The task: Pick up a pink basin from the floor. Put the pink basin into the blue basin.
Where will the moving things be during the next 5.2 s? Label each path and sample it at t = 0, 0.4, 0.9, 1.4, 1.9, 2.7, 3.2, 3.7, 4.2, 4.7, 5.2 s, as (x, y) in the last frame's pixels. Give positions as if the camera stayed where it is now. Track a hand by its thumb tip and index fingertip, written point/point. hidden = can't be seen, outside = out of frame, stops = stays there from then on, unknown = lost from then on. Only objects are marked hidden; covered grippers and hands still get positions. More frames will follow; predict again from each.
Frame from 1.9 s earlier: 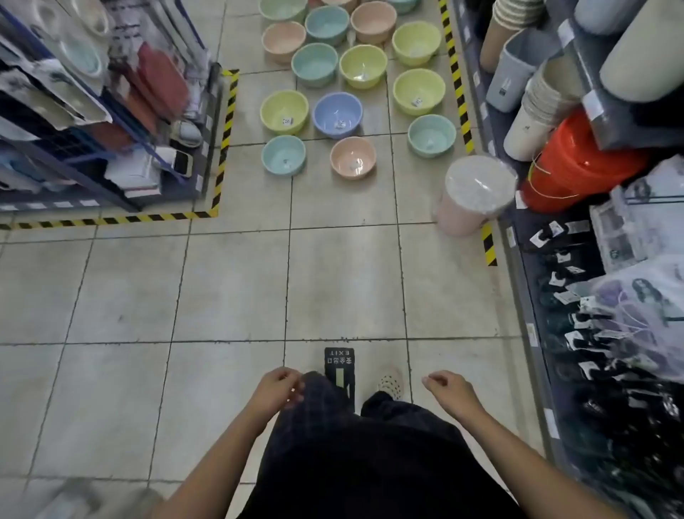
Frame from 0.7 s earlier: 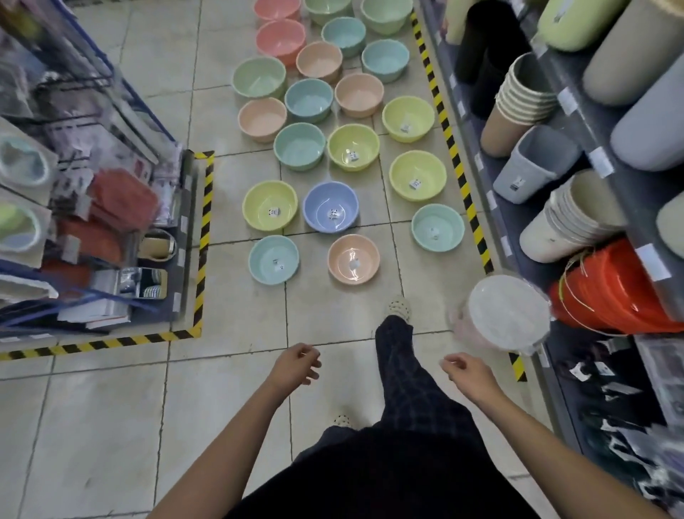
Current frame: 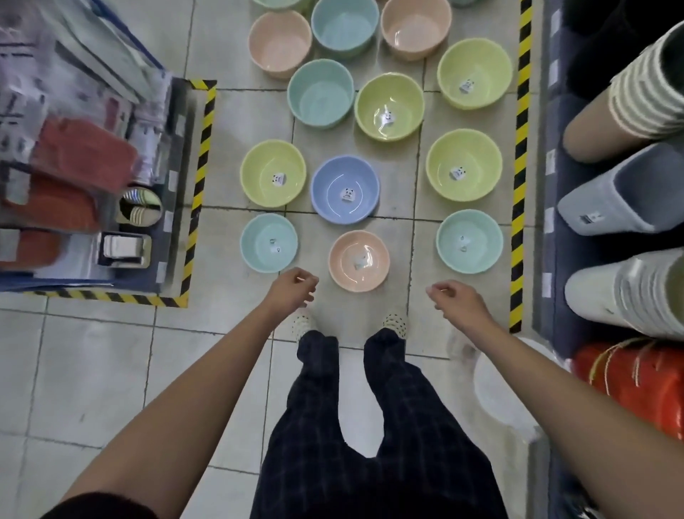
shallow pink basin with sticker: (359, 261) (359, 261) (359, 261) (338, 255) (271, 241) (276, 252) (316, 230) (432, 229) (493, 249) (482, 244) (468, 251)
left hand: (316, 279)/(313, 284) (324, 257)/(318, 259) (338, 261)/(326, 254) (310, 262)/(311, 255) (246, 256)/(245, 253) (253, 265)/(254, 262) (284, 237)/(284, 227) (394, 218)/(394, 208) (464, 224)/(465, 218) (455, 224)/(456, 219) (444, 233)/(447, 225)
right hand: (427, 288)/(429, 290) (392, 261)/(397, 260) (379, 261)/(393, 253) (366, 260)/(368, 253) (298, 236)/(297, 228) (302, 246)/(302, 241) (346, 231)/(345, 222) (466, 243)/(471, 231) (517, 273)/(522, 269) (503, 265)/(507, 262) (484, 272)/(490, 269)

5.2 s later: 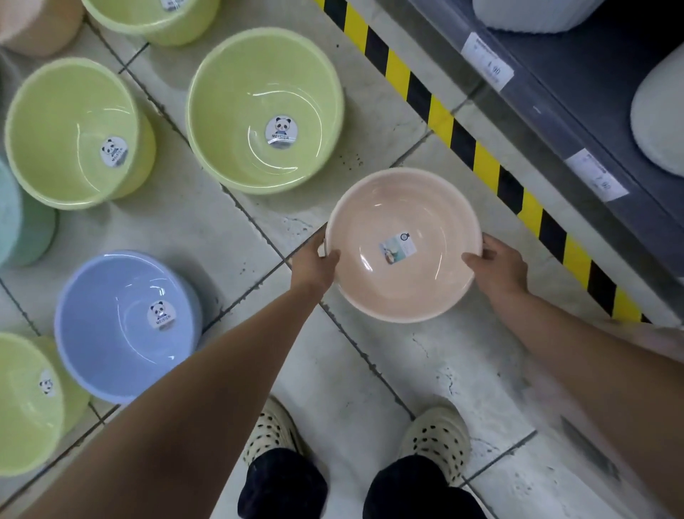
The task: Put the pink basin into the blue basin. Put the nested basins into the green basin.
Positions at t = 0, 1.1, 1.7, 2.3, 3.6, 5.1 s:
shallow pink basin with sticker: (404, 245) (30, 315) (42, 355) (109, 334) (80, 325) outside
blue basin: (128, 325) (128, 325) (128, 325) (128, 325) (83, 323) outside
left hand: (335, 253)/(330, 231) outside outside/(1, 400) (69, 382)/(68, 376) (51, 376)/(50, 373) outside
right hand: (466, 257)/(470, 238) (125, 273)/(145, 260) (90, 315)/(95, 301) (148, 305)/(153, 287) (111, 284)/(112, 268) outside

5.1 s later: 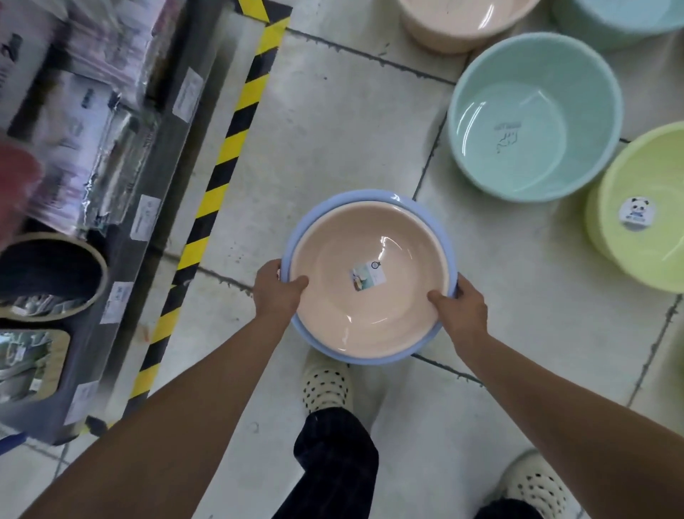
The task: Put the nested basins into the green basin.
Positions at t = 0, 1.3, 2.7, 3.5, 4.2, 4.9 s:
shallow pink basin with sticker: (369, 279) (527, 318) outside outside outside outside
blue basin: (369, 277) outside hidden outside outside outside
left hand: (308, 277)/(294, 273) (430, 277)/(390, 283) outside outside outside outside
right hand: (434, 295)/(438, 282) (649, 341)/(668, 320) outside outside outside outside

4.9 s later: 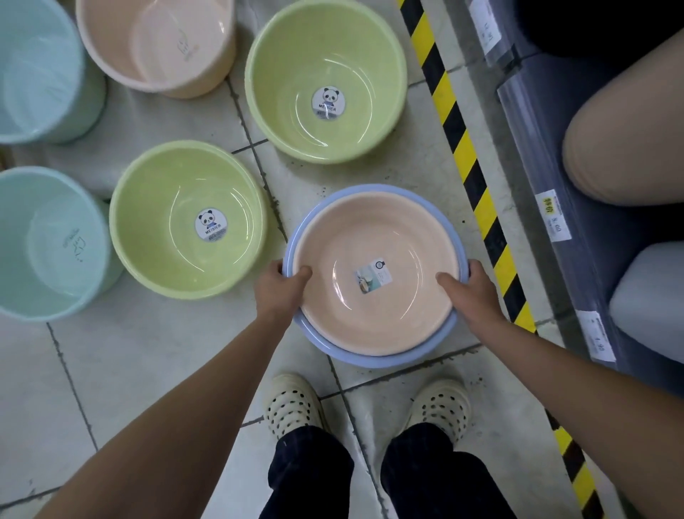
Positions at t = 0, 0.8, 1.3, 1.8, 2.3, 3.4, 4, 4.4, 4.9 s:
shallow pink basin with sticker: (376, 273) (138, 221) (104, 237) (170, 235) (199, 242) (214, 71) (305, 28) (326, 71) (332, 103)
blue basin: (376, 276) (138, 221) (104, 237) (168, 232) (199, 242) (216, 74) (305, 28) (326, 71) (332, 103)
left hand: (306, 266)/(297, 268) (39, 260)/(38, 270) (20, 280)/(21, 292) (117, 278)/(117, 286) (152, 283)/(155, 289) (96, 112)/(104, 121) (216, 44)/(207, 48) (254, 84)/(247, 85) (267, 111)/(254, 111)
right hand: (439, 274)/(450, 271) (220, 178)/(249, 153) (171, 193)/(192, 172) (220, 198)/(224, 182) (244, 206)/(238, 190) (305, 11)/outside (380, 5)/outside (389, 55)/(394, 45) (390, 90)/(392, 79)

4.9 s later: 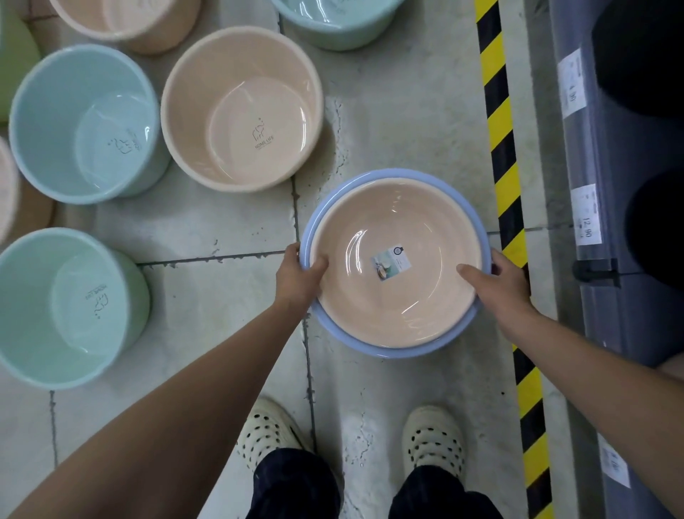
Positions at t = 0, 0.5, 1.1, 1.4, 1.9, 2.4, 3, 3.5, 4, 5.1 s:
shallow pink basin with sticker: (395, 263) (371, 291) outside outside outside outside (24, 324) (39, 317) outside (176, 44)
blue basin: (395, 263) (372, 297) outside outside outside outside (22, 322) (39, 317) outside (176, 45)
left hand: (324, 254)/(311, 247) (278, 293)/(273, 298) outside outside outside outside outside outside outside (89, 41)/(83, 37)
right hand: (462, 266)/(467, 254) (463, 269)/(465, 254) outside outside outside outside (61, 278)/(68, 271) (75, 272)/(86, 255) outside (258, 37)/(269, 32)

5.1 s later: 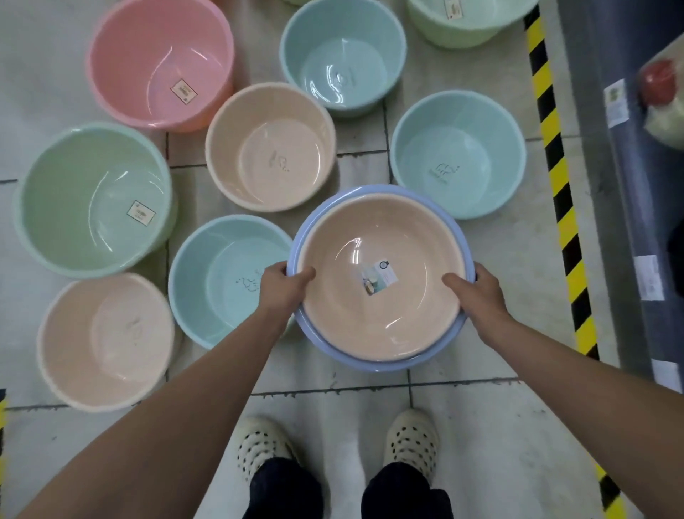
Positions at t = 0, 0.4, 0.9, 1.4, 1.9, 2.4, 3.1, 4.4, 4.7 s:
shallow pink basin with sticker: (381, 277) (392, 289) (395, 292) (393, 311) (278, 276) (181, 288) (236, 291) (99, 336) (12, 367)
blue basin: (381, 278) (392, 289) (395, 292) (393, 311) (278, 276) (181, 288) (236, 291) (99, 336) (11, 365)
left hand: (310, 272)/(308, 271) (333, 286)/(330, 286) (339, 285)/(338, 283) (327, 301)/(326, 303) (185, 289)/(185, 285) (95, 312)/(102, 305) (176, 312)/(176, 309) (41, 394)/(38, 389) outside
right hand: (445, 276)/(450, 268) (448, 289)/(450, 282) (446, 290)/(450, 278) (453, 309)/(459, 293) (356, 252)/(366, 231) (252, 265)/(261, 250) (287, 273)/(289, 261) (149, 285)/(139, 268) (59, 314)/(55, 298)

